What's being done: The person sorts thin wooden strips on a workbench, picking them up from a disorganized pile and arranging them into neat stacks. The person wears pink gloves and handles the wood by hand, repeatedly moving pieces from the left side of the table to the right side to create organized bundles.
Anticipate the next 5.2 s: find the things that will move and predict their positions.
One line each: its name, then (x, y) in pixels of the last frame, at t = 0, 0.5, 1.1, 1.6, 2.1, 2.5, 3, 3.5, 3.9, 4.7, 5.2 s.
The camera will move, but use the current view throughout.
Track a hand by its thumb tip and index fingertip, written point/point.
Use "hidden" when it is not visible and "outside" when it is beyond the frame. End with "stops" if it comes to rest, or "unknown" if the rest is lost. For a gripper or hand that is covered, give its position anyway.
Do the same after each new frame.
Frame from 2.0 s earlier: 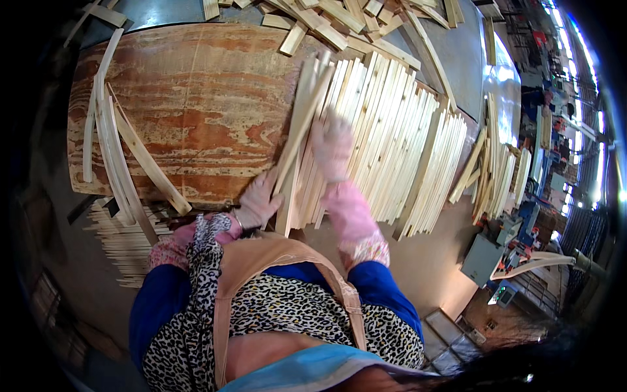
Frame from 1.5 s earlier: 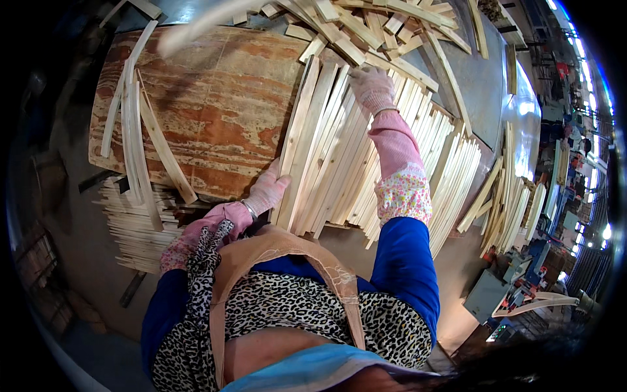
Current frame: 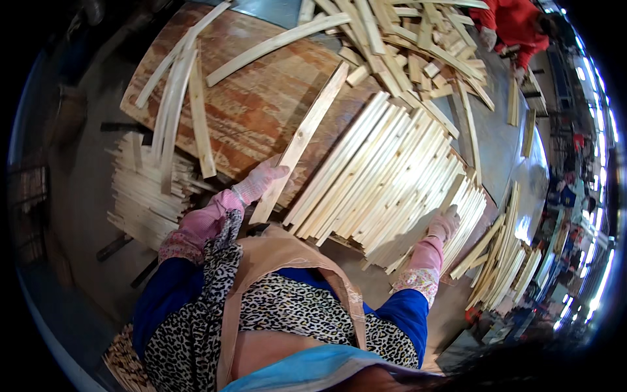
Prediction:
long pale wooden strip: (277, 41) (277, 41) (277, 41) (277, 41) (277, 41) (316, 46) (329, 120) (231, 64) (178, 64) stops
flat pale wooden strip: (300, 139) (150, 125) (154, 210) hidden hidden hidden hidden hidden hidden hidden hidden
pair of pale wooden strips: hidden hidden hidden hidden hidden hidden hidden hidden (359, 15) (311, 107) (296, 110)
thin pale wooden strip: hidden hidden hidden hidden hidden hidden hidden hidden (381, 3) (336, 71) (314, 101)
left hand: (288, 165)/(294, 160) (160, 157)/(163, 152) (165, 218)/(163, 228) (152, 160)/(140, 147) (213, 75)/(212, 60) (289, 92)/(285, 99) (261, 178)/(254, 178) (223, 64)/(224, 56) (329, 68)/(329, 58) (307, 118)/(312, 123) (297, 137)/(301, 143)
right hand: (442, 209)/(457, 204) (319, 153)/(324, 133) (304, 171)/(305, 152) (220, 164)/(229, 136) (287, 190)/(300, 171) (298, 186)/(307, 171) (324, 140)/(334, 130) (237, 108)/(249, 91) (379, 65)/(401, 45) (318, 144)/(324, 138) (287, 158)/(319, 146)

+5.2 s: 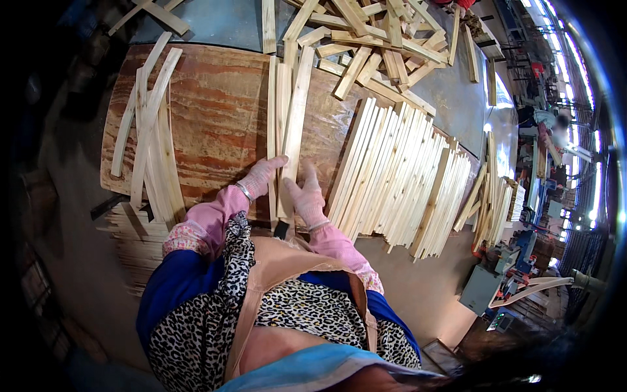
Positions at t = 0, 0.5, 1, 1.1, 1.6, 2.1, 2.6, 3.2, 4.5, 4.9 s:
pair of pale wooden strips: (277, 132) (285, 142) (298, 137) (291, 135) (314, 107) (300, 116) (317, 152) hidden (328, 152) (328, 152)
thin pale wooden strip: (296, 127) (307, 140) (320, 146) (314, 143) (345, 144) (360, 162) (330, 157) (158, 268) hidden hidden
tan wooden strip: (353, 73) (353, 73) (353, 73) (353, 73) (353, 73) (353, 73) (353, 73) (353, 73) (353, 73) (340, 62)
left hand: (287, 158)/(290, 161) (282, 150)/(289, 152) (293, 156)/(278, 140) (288, 150)/(275, 129) (310, 148)/(292, 125) (287, 159)/(274, 139) (319, 177)/(314, 164) (168, 266)/(169, 270) (323, 103)/(318, 85) (295, 79)/(296, 67)
right hand: (288, 182)/(309, 162) (299, 165)/(301, 154) (308, 177)/(309, 165) (305, 172)/(304, 160) (322, 183)/(324, 170) (346, 208)/(346, 188) (323, 203)/(331, 184) (210, 251)/(195, 234) (295, 186)/(297, 170) (297, 185)/(298, 170)

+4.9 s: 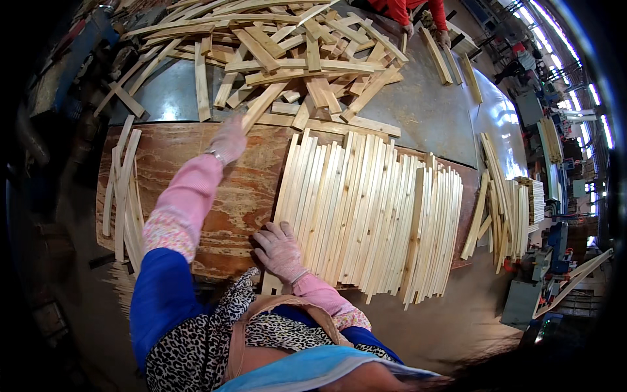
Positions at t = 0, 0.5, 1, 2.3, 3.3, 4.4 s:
tan wooden strip: (263, 105) (216, 182) (394, 218) (383, 245) hidden hidden
narrow wooden strip: hidden hidden (277, 98) (248, 195) (257, 172) (294, 173)
light wooden strips: (202, 81) (202, 81) (202, 81) (202, 81) (202, 81) (187, 81)
left hand: (241, 136)/(241, 124) (226, 238)/(231, 234) (263, 103)/(258, 86) (246, 223)/(237, 207) (248, 167)/(268, 177) (205, 123)/(198, 114)
right hand: (258, 249)/(258, 233) (245, 192)/(244, 193) (391, 239)/(391, 238) (349, 253)/(369, 246) (404, 240)/(422, 236) (271, 239)/(287, 223)

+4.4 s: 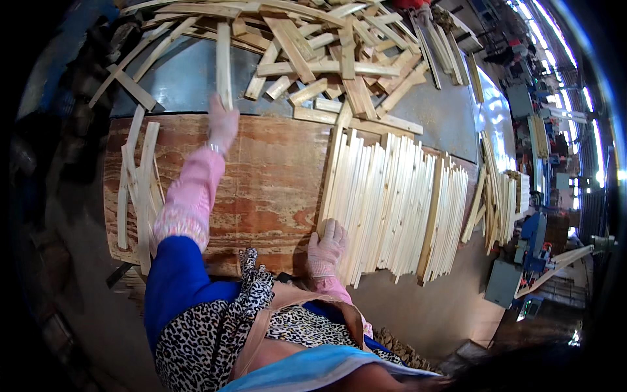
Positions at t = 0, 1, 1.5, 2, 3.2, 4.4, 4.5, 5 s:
light wooden strips: (223, 67) (271, 58) (271, 58) (266, 66) (335, 143) (169, 340) (180, 350) (170, 332)
wide yellowish wooden strip: (290, 49) (279, 45) (283, 165) (320, 188) (380, 216) hidden hidden hidden
left hand: (238, 114)/(229, 102) (296, 75)/(276, 62) (266, 157)/(263, 148) (259, 111)/(253, 107) (291, 195)/(277, 166) (189, 312)/(182, 317) (196, 319)/(192, 324) (196, 316)/(197, 317)
right hand: (315, 233)/(332, 218) (310, 226)/(321, 210) (283, 172)/(286, 165) (316, 204)/(323, 199) (379, 228)/(380, 221) (214, 310)/(204, 300) (217, 302)/(208, 293) (234, 289)/(228, 281)

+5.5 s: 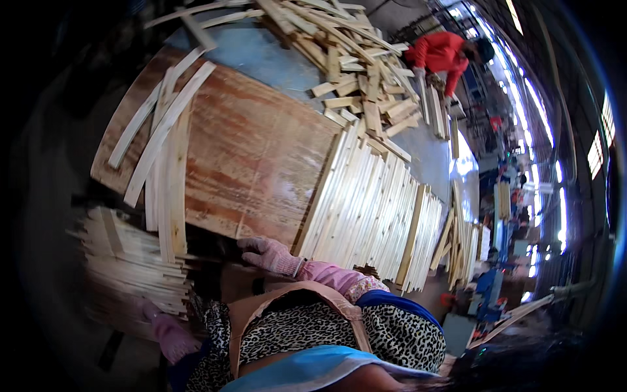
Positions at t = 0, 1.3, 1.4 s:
left hand: (123, 288)/(114, 288) (353, 110)/(354, 85) (350, 106)/(351, 82)
right hand: (247, 255)/(244, 241) (290, 213)/(293, 201) (290, 212)/(294, 201)

